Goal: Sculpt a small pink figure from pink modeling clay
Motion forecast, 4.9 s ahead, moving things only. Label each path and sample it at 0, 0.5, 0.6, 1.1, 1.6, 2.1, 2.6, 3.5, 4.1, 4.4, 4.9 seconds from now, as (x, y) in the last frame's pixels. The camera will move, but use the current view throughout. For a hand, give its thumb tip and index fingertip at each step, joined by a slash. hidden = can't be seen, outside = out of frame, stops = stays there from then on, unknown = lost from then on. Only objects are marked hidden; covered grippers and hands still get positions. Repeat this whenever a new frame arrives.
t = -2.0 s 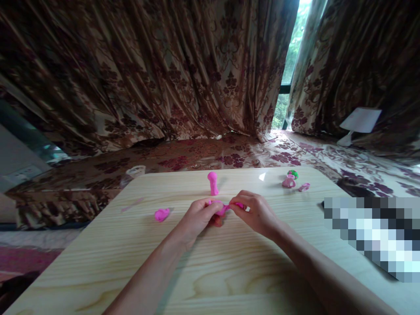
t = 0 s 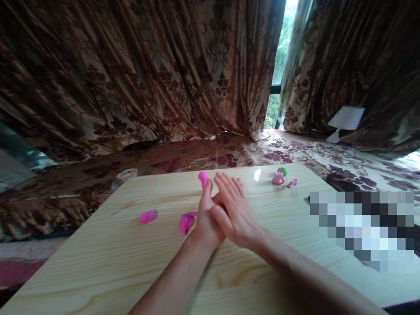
long pink clay strip: hidden hidden hidden hidden hidden (207, 210) (250, 238) (239, 245) (246, 258) (248, 255) (249, 254)
left hand: (215, 180)/(238, 176) (212, 181)/(230, 174) (215, 182)/(234, 175) (212, 181)/(228, 172) (216, 183)/(236, 178) (214, 185)/(231, 177) (233, 224)/(249, 218) (242, 252)/(237, 237) (254, 275)/(246, 255) (238, 258)/(241, 256) (234, 270)/(237, 240)
right hand: (217, 203)/(218, 175) (212, 206)/(213, 175) (216, 199)/(219, 170) (201, 223)/(201, 185) (211, 205)/(214, 173) (201, 215)/(206, 182) (242, 210)/(231, 214) (243, 257)/(245, 249) (261, 261)/(255, 254) (269, 258)/(258, 258) (275, 263)/(259, 246)

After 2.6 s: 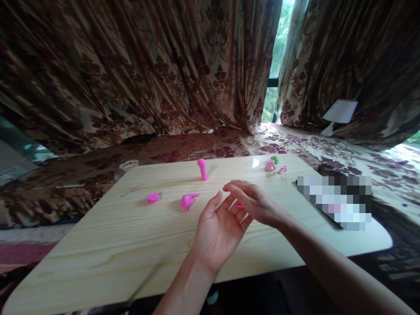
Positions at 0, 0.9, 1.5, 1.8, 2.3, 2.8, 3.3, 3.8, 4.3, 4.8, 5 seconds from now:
long pink clay strip: (239, 206) (230, 213) (236, 223) (238, 222) (239, 221) (239, 222) (238, 227) (237, 224) (224, 227) (212, 234) (213, 232)
left hand: (225, 195)/(238, 190) (233, 216)/(229, 206) (241, 231)/(236, 221) (230, 224)/(233, 223) (227, 233)/(230, 212) (244, 263)/(239, 222) (244, 272)/(240, 225) (239, 274)/(238, 227) (186, 241)/(186, 211) unknown
right hand: (232, 184)/(224, 190) (233, 222)/(236, 216) (248, 226)/(244, 220) (255, 223)/(246, 223) (259, 228)/(247, 216) (249, 255)/(239, 224) (248, 260)/(238, 223) (252, 267)/(240, 227) (220, 251)/(215, 217) (222, 263)/(212, 224) (222, 266)/(212, 224)

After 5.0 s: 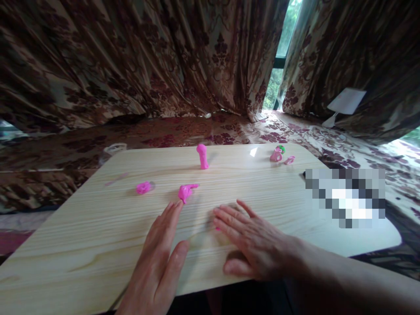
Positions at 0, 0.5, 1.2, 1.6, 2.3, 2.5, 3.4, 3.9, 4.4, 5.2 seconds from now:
long pink clay strip: (217, 228) (223, 226) (233, 213) (233, 213) (235, 208) (244, 206) (241, 212) (244, 222) (242, 209) (239, 213)
right hand: (229, 269)/(216, 220) (231, 261)/(218, 215) (235, 244)/(223, 206) (234, 250)/(221, 208) (235, 226)/(223, 196) (255, 198)/(245, 184) (275, 212)/(263, 210) (255, 252)/(248, 213) (257, 251)/(252, 214) (252, 247)/(242, 214)

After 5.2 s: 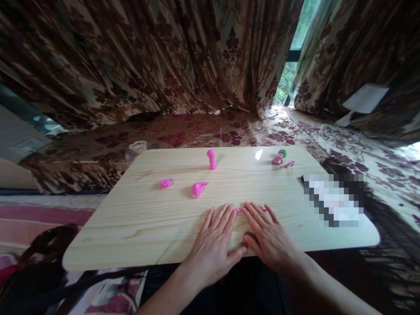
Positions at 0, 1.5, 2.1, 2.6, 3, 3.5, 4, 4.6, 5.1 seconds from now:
long pink clay strip: (239, 210) (212, 231) (217, 216) (217, 213) (222, 212) (223, 211) (222, 220) (233, 212) (237, 211)
left hand: (245, 250)/(240, 213) (196, 229)/(199, 225) (192, 223)/(194, 226) (186, 221)/(191, 220) (197, 218)/(200, 220) (218, 236)/(216, 206) (222, 249)/(217, 212) (234, 251)/(229, 213) (242, 243)/(236, 209)
right hand: (248, 236)/(242, 211) (230, 227)/(221, 217) (242, 214)/(240, 216) (247, 211)/(239, 207) (250, 210)/(244, 210) (231, 231)/(229, 206) (230, 241)/(228, 211) (246, 234)/(242, 208) (247, 237)/(243, 209)

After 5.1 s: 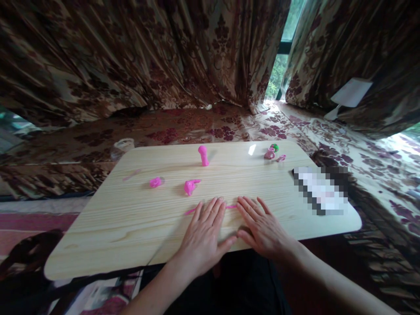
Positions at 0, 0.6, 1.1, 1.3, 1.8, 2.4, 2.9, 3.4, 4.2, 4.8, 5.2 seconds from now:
long pink clay strip: (230, 207) (232, 199) (224, 208) (214, 210) (215, 211) (207, 212) (210, 213) (208, 213) (207, 211) (215, 211) (224, 210)
left hand: (236, 238)/(229, 204) (236, 230)/(230, 200) (204, 217)/(204, 196) (188, 213)/(190, 209) (156, 220)/(162, 209) (150, 229)/(154, 216) (151, 229)/(156, 217) (150, 229)/(156, 217) stops
right hand: (240, 231)/(236, 204) (240, 225)/(238, 199) (248, 217)/(244, 195) (233, 223)/(227, 201) (180, 248)/(179, 219) (172, 258)/(172, 222) (176, 262)/(174, 222) (179, 262)/(171, 223) (177, 268)/(170, 225) (178, 259)/(170, 220) (181, 229)/(174, 203)

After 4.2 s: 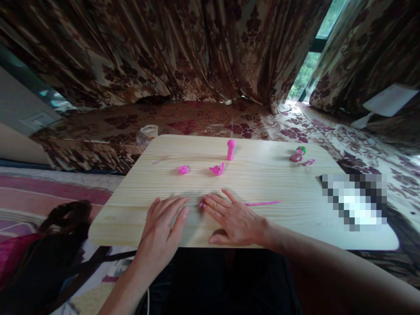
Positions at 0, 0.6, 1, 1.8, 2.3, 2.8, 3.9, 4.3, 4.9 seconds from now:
long pink clay strip: (247, 204) (256, 205) (271, 205) (265, 208) (264, 209) (265, 217) stops
short pink clay strip: hidden hidden hidden hidden (204, 201) (210, 207) (198, 220) (191, 222) (201, 204)
left hand: (186, 213)/(190, 201) (184, 216)/(188, 203) (184, 215)/(188, 203) (200, 197)/(202, 199) (188, 201)/(194, 194) (215, 225)/(210, 196) (181, 219)/(190, 207) (180, 220)/(187, 216) (199, 200)/(203, 193)
right hand: (212, 253)/(203, 212) (212, 245)/(203, 207) (217, 217)/(209, 191) (225, 202)/(227, 203) (224, 210)/(221, 208) (238, 218)/(232, 214) (226, 220)/(222, 218) (198, 226)/(201, 224) (210, 211)/(201, 212)

